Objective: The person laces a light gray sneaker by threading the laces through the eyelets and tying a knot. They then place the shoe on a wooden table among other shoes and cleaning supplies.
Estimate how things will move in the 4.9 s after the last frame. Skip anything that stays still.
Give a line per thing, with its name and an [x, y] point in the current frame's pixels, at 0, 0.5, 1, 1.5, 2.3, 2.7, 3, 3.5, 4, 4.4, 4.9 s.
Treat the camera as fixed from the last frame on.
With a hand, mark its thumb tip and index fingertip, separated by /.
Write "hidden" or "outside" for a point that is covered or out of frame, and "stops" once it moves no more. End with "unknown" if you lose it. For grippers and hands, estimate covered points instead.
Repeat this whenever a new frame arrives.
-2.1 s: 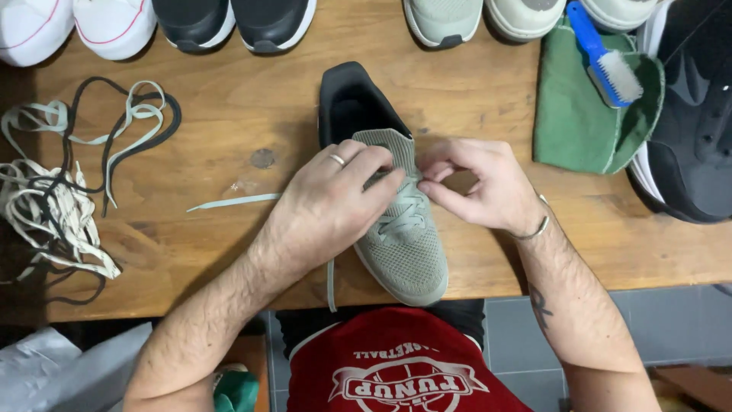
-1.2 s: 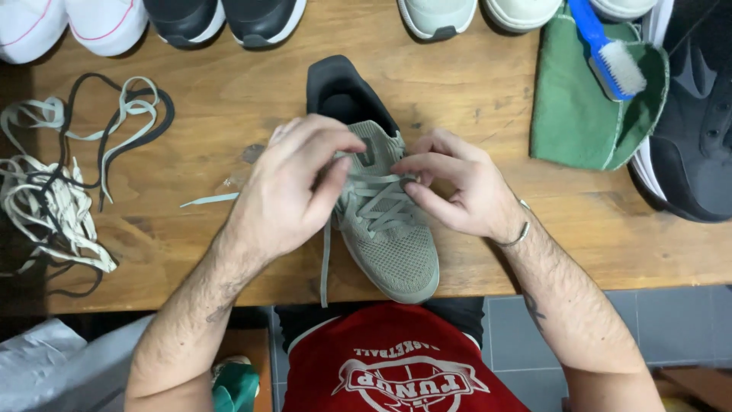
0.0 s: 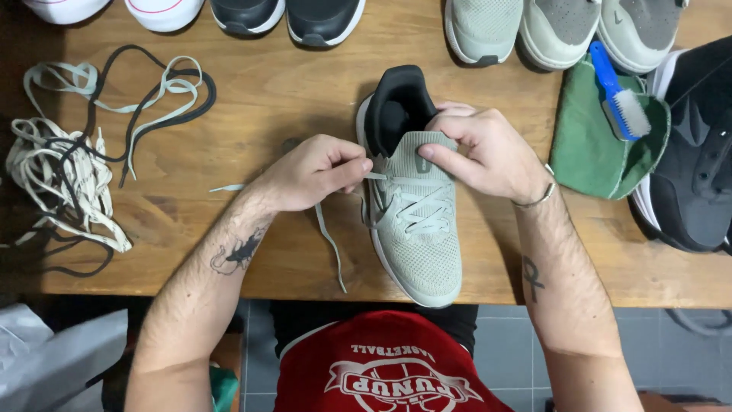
light gray knit sneaker: [412, 189] [408, 188] [403, 190] [412, 183] [473, 164] [490, 164] stops
light gray flat shoelace: [395, 189] [392, 184] [376, 171] [364, 146] [454, 181] [479, 184] [487, 200] [478, 199] [464, 214] [472, 209] [455, 214]
left hand: [369, 163]/[347, 192] [361, 161]/[341, 187] [329, 123]/[311, 152] [229, 70]/[220, 102] [462, 209]/[449, 214] [490, 258]/[475, 269] [500, 332]/[496, 334] [473, 306]/[460, 323] [476, 202]/[457, 224] [470, 232]/[461, 256] [452, 247]/[441, 262]
right hand: [421, 147]/[428, 154] [427, 148]/[442, 158] [427, 147]/[442, 160] [435, 134]/[445, 143] [489, 115]/[500, 84] [510, 233]/[501, 230] [488, 240]/[469, 255] [477, 217]/[461, 222] [473, 298]/[456, 305] [477, 334]/[462, 345] [483, 340]/[467, 349]

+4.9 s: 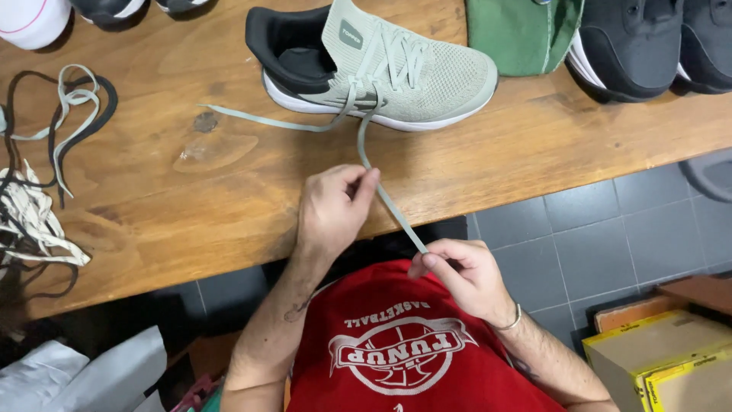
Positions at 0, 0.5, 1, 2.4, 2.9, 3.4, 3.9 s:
light gray knit sneaker: [372, 71] [372, 71] [372, 71] [372, 71] [372, 105] [375, 142] [372, 174]
light gray flat shoelace: [364, 137] [365, 139] [366, 139] [385, 123] [386, 132] [393, 167] [384, 211]
left hand: [374, 173]/[371, 192] [404, 213]/[417, 198] [416, 229]/[434, 218] [316, 33]/[307, 42] [333, 64]/[356, 76] [363, 169]/[369, 200] [382, 204]/[381, 218]
right hand: [424, 254]/[412, 268] [432, 238]/[420, 254] [434, 241]/[428, 245] [505, 161]/[510, 156] [439, 147]/[446, 145] [397, 175]/[397, 183] [392, 216]/[396, 235]

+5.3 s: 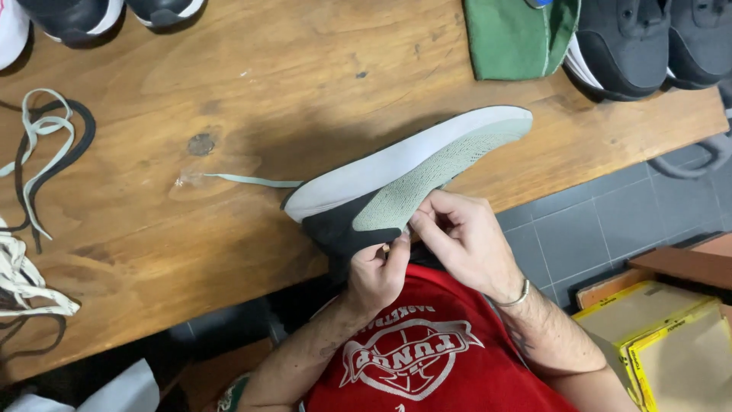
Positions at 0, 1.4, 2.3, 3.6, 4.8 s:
light gray knit sneaker: [400, 183] [394, 178] [392, 181] [381, 182] [369, 182]
light gray flat shoelace: [409, 229] [398, 221] [394, 224] [382, 227] [359, 228]
left hand: [404, 242]/[412, 236] [369, 228]/[370, 230] [361, 235]/[366, 248] [355, 235]/[360, 246] [339, 231]/[346, 227]
right hand: [417, 212]/[422, 234] [401, 224]/[404, 234] [403, 212]/[397, 210] [390, 215]/[380, 219] [362, 222]/[357, 220]

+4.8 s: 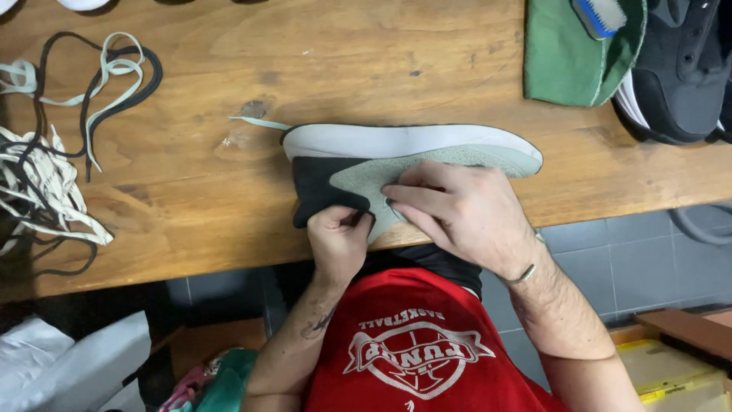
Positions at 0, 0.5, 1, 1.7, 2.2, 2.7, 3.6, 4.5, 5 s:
light gray knit sneaker: [403, 172] [397, 152] [394, 118] [386, 121] [378, 119] [378, 129] [365, 157] stops
light gray flat shoelace: [392, 206] [378, 187] [393, 151] [405, 77] [413, 84] [379, 132] [367, 159] [362, 149] [369, 147]
left hand: [362, 216]/[369, 212] [355, 199]/[363, 208] [375, 145]/[359, 149] [356, 66]/[363, 67] [355, 72]/[350, 84] [359, 61]/[358, 74] [302, 48]/[303, 71] [249, 129]/[253, 164] [86, 199]/[107, 231]
right hand: [398, 201]/[391, 199] [383, 190]/[382, 193] [409, 100]/[408, 98] outside outside [386, 68]/[399, 88] [401, 116]/[411, 120] [421, 97]/[450, 108] outside/[600, 10]

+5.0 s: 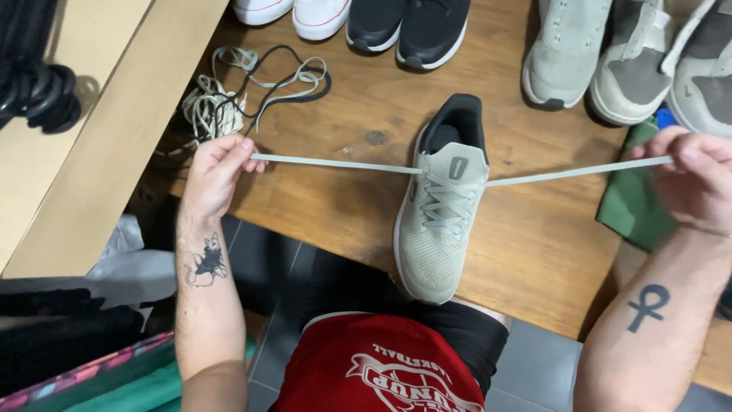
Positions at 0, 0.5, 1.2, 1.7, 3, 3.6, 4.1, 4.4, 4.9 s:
left hand: [252, 142]/[251, 167] [233, 141]/[237, 161] [367, 128]/[357, 127] [463, 96]/[463, 85] [462, 110]/[461, 100] [407, 140]/[394, 133] [427, 145]/[398, 161] [419, 153]/[418, 153] [449, 139]/[451, 151]
right hand: [685, 154]/[678, 175] [703, 158]/[717, 141] [629, 123]/[632, 150] [517, 178]/[521, 175] [486, 130]/[473, 127] [486, 149]/[485, 141] [493, 160]/[480, 132] [494, 159]/[497, 137] [484, 166]/[486, 164]

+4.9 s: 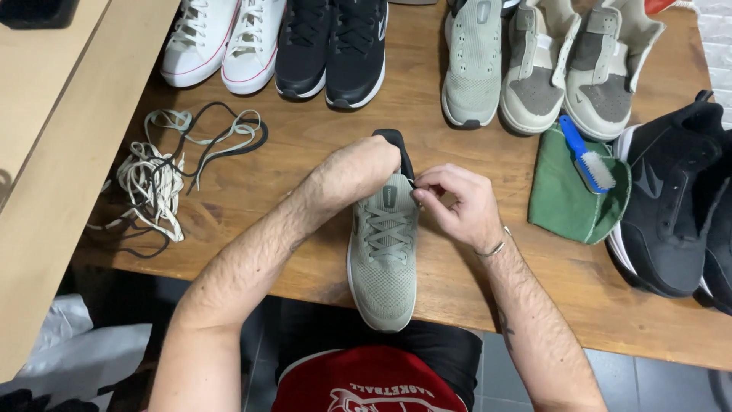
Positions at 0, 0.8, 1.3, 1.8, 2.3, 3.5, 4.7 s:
light gray knit sneaker: [383, 231] [386, 226] [402, 156] [416, 86] [421, 51] stops
light gray flat shoelace: [388, 223] [424, 40] stops
light gray knit sneaker without laces: [472, 57] [472, 57] [472, 57] [472, 57] [472, 57] [478, 55] [424, 208]
left hand: [383, 167]/[388, 177] [406, 322]/[397, 280] [412, 247]/[415, 205] [427, 168]/[428, 130] [430, 133]/[429, 101] [444, 129]/[459, 90] [375, 274]/[397, 262]
right hand: [414, 189]/[416, 186] outside/[600, 392] [533, 345]/[528, 347] [482, 170]/[486, 172] [461, 178]/[464, 184] [451, 193]/[455, 193] [487, 166]/[481, 150]

